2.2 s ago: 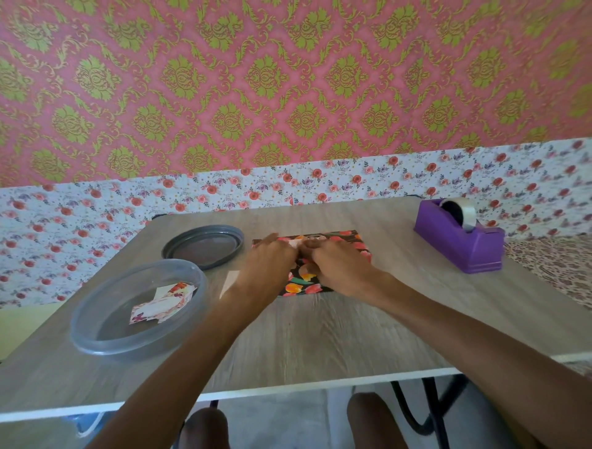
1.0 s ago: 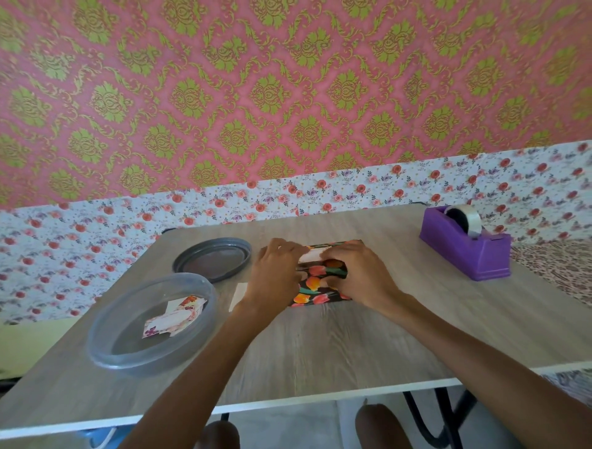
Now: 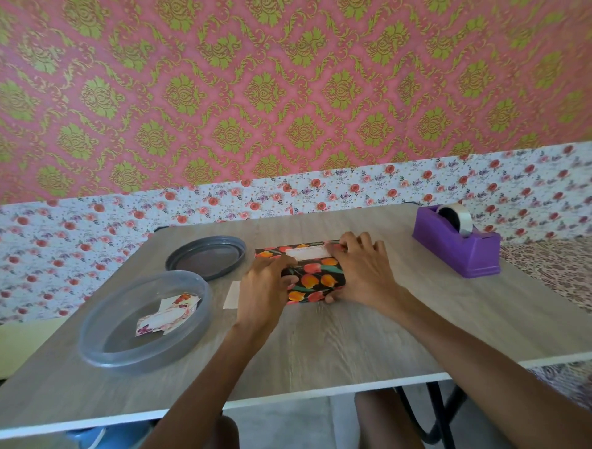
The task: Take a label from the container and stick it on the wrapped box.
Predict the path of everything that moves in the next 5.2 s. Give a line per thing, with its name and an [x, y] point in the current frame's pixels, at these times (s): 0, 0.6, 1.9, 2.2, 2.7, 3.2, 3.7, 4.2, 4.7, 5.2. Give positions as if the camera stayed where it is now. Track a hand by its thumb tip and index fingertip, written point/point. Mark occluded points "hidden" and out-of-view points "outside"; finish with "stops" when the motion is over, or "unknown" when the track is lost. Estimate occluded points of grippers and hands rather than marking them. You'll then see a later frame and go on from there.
tulip-patterned wrapped box: [307, 272] [310, 270] [288, 190] [267, 204] stops
clear round plastic container: [145, 322] [145, 322] [145, 322] [145, 322] [158, 322] [186, 307] [198, 301] [190, 317] stops
round grey lid: [206, 257] [206, 257] [206, 257] [206, 257] [206, 257] [238, 253] [261, 244] [258, 245] [225, 220] [198, 255]
white label backing paper: [232, 295] [232, 295] [232, 295] [232, 295] [219, 274] [253, 264] [265, 256] [263, 240] [245, 204] [236, 229]
left hand: [294, 277]/[293, 263] [295, 281]/[271, 250] [265, 210]/[263, 202] [217, 234]/[220, 236] [168, 276]/[157, 276] [185, 267]/[185, 266] [201, 260]/[208, 255] [211, 234]/[221, 233] [189, 196]/[189, 190] [193, 194]/[194, 202]
right hand: [320, 297]/[328, 242] [328, 289]/[342, 240] [317, 206]/[317, 199] [263, 245]/[257, 241] [240, 267]/[235, 273] [277, 258]/[268, 260] [293, 258]/[282, 250] [292, 236]/[282, 230] [267, 216]/[260, 203] [251, 256]/[244, 248]

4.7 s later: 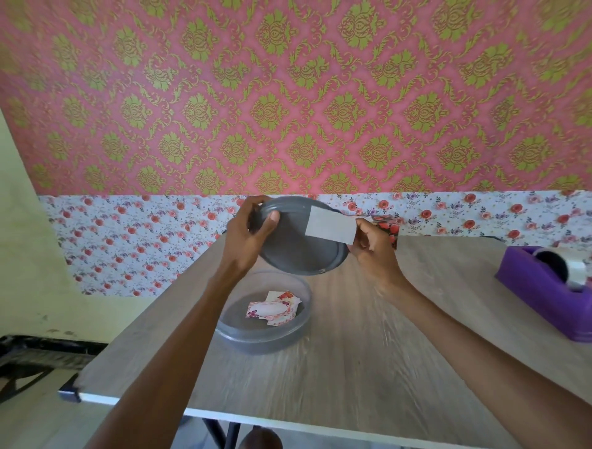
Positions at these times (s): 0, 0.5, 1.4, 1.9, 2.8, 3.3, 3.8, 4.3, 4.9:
clear round plastic container: [264, 312] [264, 312] [264, 312] [264, 312] [264, 312] [264, 312] [269, 322] [263, 244] [260, 240]
round grey lid: [300, 235] [269, 265] [265, 296] [264, 297] [272, 297] [271, 294] [270, 290] [264, 233] [261, 227]
white label backing paper: [331, 225] [318, 247] [318, 263] stops
left hand: [275, 210]/[274, 203] [277, 208]/[275, 215] [250, 258]/[239, 279] [243, 262]/[241, 280] [249, 285]/[247, 296] [240, 289]/[223, 287] [229, 285]/[222, 292] [247, 241]/[244, 244] [245, 231]/[240, 237]
right hand: [343, 237]/[338, 223] [322, 274]/[315, 265] [303, 281]/[305, 283] [291, 277]/[301, 267] [295, 279]/[304, 271] [304, 278]/[308, 274] [303, 281]/[306, 285] [280, 240]/[285, 243] [297, 241]/[294, 245]

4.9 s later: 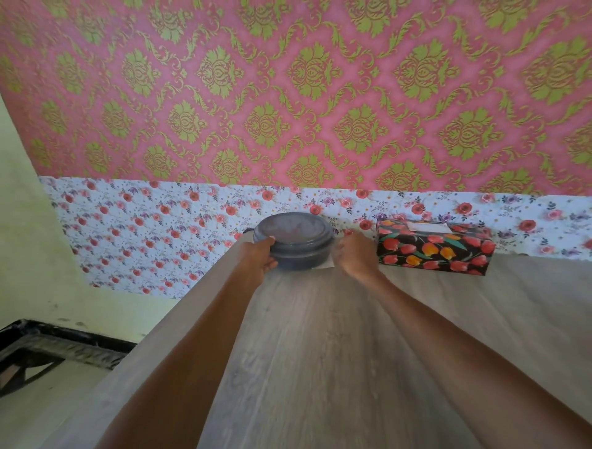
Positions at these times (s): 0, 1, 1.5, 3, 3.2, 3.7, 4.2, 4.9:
white label backing paper: [325, 264] [328, 265] [340, 272] [405, 184] [439, 171] [469, 121] [322, 104] outside
left hand: [274, 238]/[265, 243] [282, 245]/[262, 249] [346, 268]/[339, 265] [400, 190]/[402, 178] [428, 186]/[430, 164] [457, 138]/[450, 133] [317, 125]/[319, 98] outside
right hand: [342, 253]/[338, 259] [341, 267]/[339, 271] [356, 246]/[358, 258] [416, 190]/[411, 176] [447, 180]/[450, 160] [467, 131]/[466, 117] [335, 118]/[338, 111] [9, 147]/[8, 141]

